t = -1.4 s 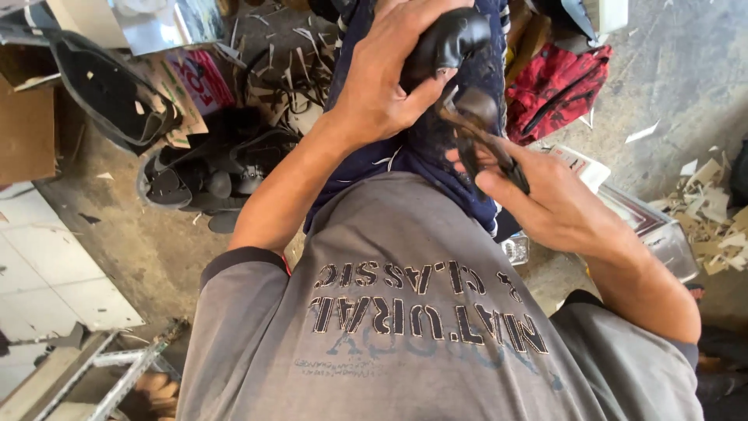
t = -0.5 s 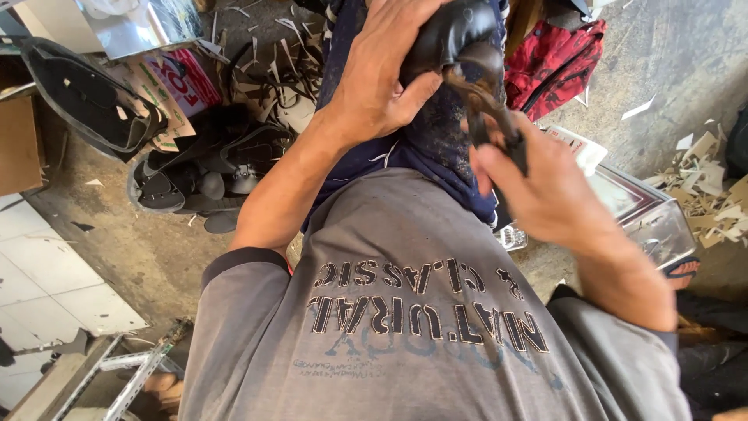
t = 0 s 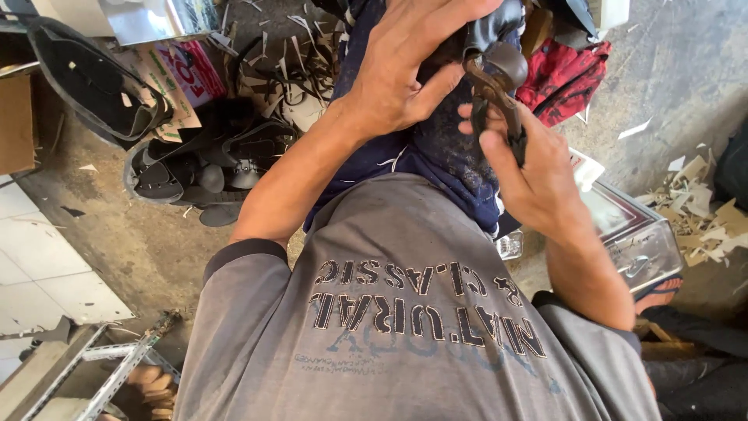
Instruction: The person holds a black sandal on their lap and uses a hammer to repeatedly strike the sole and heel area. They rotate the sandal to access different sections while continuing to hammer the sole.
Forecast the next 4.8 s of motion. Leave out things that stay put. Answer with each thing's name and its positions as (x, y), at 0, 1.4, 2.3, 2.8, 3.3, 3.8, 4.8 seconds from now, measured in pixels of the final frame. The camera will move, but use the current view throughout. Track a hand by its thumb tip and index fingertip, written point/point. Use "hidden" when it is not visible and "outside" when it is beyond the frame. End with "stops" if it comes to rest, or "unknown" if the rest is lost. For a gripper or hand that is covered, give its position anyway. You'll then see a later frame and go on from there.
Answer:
black sandal on wooden last: (479, 29) (491, 32) (440, 20) (439, 37) (424, 38) (416, 15) (418, 17)
metal lasting pincers: (493, 96) (508, 118) (468, 83) (465, 119) (457, 114) (451, 73) (448, 84)
left hand: (463, 59)/(481, 7) (463, 67)/(498, 21) (443, 47)/outside (428, 61)/(442, 3) (418, 47)/(424, 41) (388, 22)/(384, 42) (385, 29)/outside
right hand: (486, 130)/(473, 106) (502, 157)/(486, 156) (464, 109)/(455, 96) (461, 132)/(467, 120) (457, 135)/(461, 108) (464, 101)/(448, 67) (460, 114)/(448, 80)

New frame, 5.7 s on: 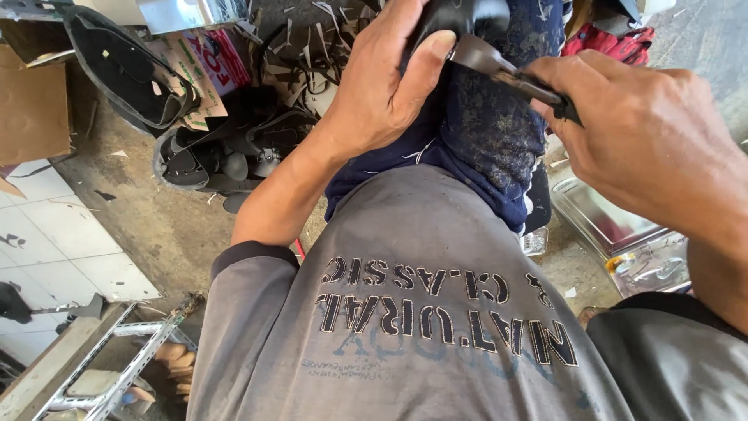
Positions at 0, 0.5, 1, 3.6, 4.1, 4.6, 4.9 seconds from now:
black sandal on wooden last: (462, 16) hidden hidden hidden hidden (472, 20) (488, 22)
metal lasting pincers: (512, 77) (520, 101) (497, 81) (455, 126) (496, 199) stops
right hand: (542, 101)/(537, 63) (558, 123)/(564, 103) (515, 98)/(513, 76) (447, 137)/(450, 156) (630, 144)/(564, 92) outside (705, 60)/(657, 109)

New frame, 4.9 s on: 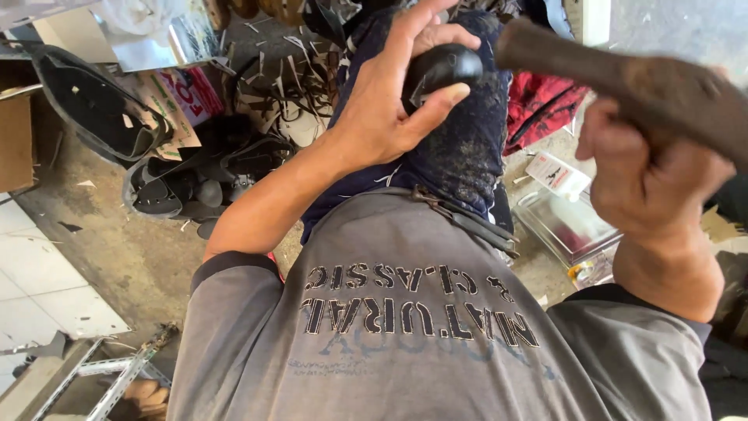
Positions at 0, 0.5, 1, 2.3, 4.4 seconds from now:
black sandal on wooden last: (442, 70) (435, 76) (439, 70) (410, 65) (355, 92)
cobbler's hammer with wooden handle: (660, 91) (580, 114) (605, 110) (577, 50) (440, 91)
left hand: (461, 91)/(446, 3) (464, 94)/(444, 5) (461, 87)/outside (429, 82)/outside (364, 93)/(323, 47)
right hand: (620, 104)/(590, 142) (525, 116)/(534, 73) (538, 115)/(543, 76) (547, 73)/(526, 99) (416, 116)/(426, 112)

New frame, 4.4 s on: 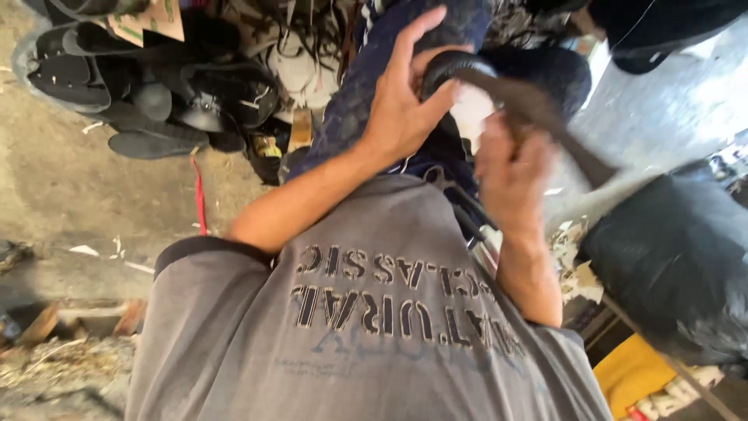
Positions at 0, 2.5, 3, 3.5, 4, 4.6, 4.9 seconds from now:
black sandal on wooden last: (450, 75) (491, 108) (484, 109) (555, 141) (563, 152) (573, 141) (555, 135)
cobbler's hammer with wooden handle: (528, 108) (610, 142) (658, 150) (596, 172) (666, 235) (669, 209) (697, 181)
left hand: (461, 80)/(439, 12) (521, 89)/(540, 40) (519, 88)/(532, 44) (535, 164)/(617, 113) (550, 161)/(620, 107) (562, 154)/(620, 102) (543, 146)/(608, 82)
right hand: (498, 123)/(497, 121) (579, 130)/(591, 124) (608, 137)/(586, 144) (578, 173)/(577, 164) (633, 243)/(622, 222) (635, 208)/(644, 177) (642, 182)/(621, 169)

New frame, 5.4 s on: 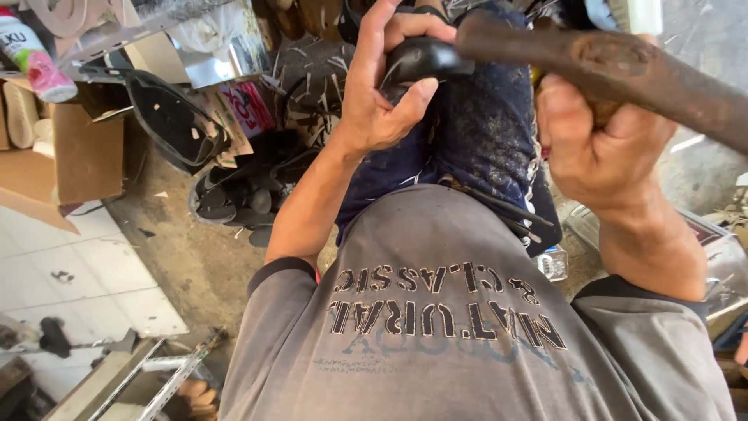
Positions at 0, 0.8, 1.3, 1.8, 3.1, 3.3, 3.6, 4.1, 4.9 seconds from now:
black sandal on wooden last: (423, 61) (425, 64) (439, 75) (437, 102) (424, 88) (426, 87) (432, 102) (431, 106) (428, 91)
metal lasting pincers: (493, 206) (493, 206) (493, 206) (493, 206) (493, 206) (493, 206) (485, 186) (543, 159) (517, 138)
cobbler's hammer with wooden handle: (610, 68) (580, 61) (579, 129) (648, 64) hidden hidden hidden hidden hidden
left hand: (429, 78)/outside (426, 114)/(401, 20) (452, 118)/(432, 33) (483, 131)/(483, 78) (388, 57)/(443, 36) (391, 58)/(442, 41) (395, 64)/(434, 56) (399, 72)/(436, 64) (419, 79)/(403, 81)
right hand: (540, 87)/(539, 68) (549, 72)/(533, 97) (534, 142)/(539, 128) (622, 72)/(608, 96) unknown

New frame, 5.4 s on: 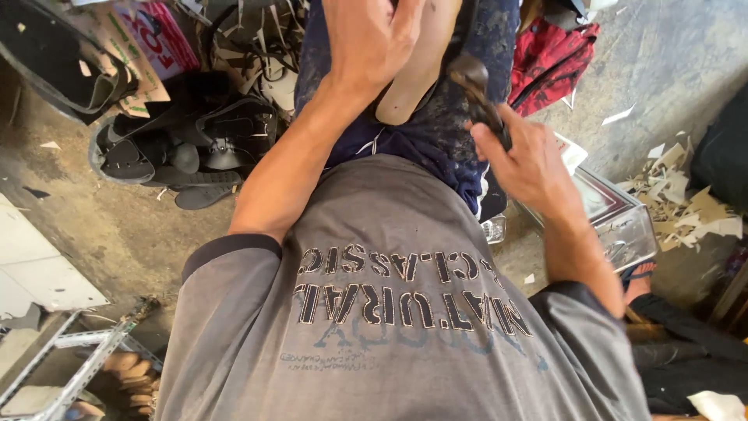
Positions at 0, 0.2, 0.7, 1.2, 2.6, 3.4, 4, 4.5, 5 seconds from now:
black sandal on wooden last: (426, 61) (438, 60) (448, 46) (451, 52) (467, 72) (462, 48) (475, 58) (467, 46) (472, 46)
metal lasting pincers: (483, 103) (497, 74) (585, 65) (529, 55) (527, 114) (478, 77) (524, 107) (491, 69) (502, 72)
right hand: (476, 127)/(480, 135) (496, 115)/(482, 125) (570, 105)/(556, 125) (528, 107)/(501, 122) (511, 170)/(499, 161) (477, 124)/(470, 128) (510, 159)/(506, 170) (492, 131)/(481, 136) (496, 133)/(483, 143)

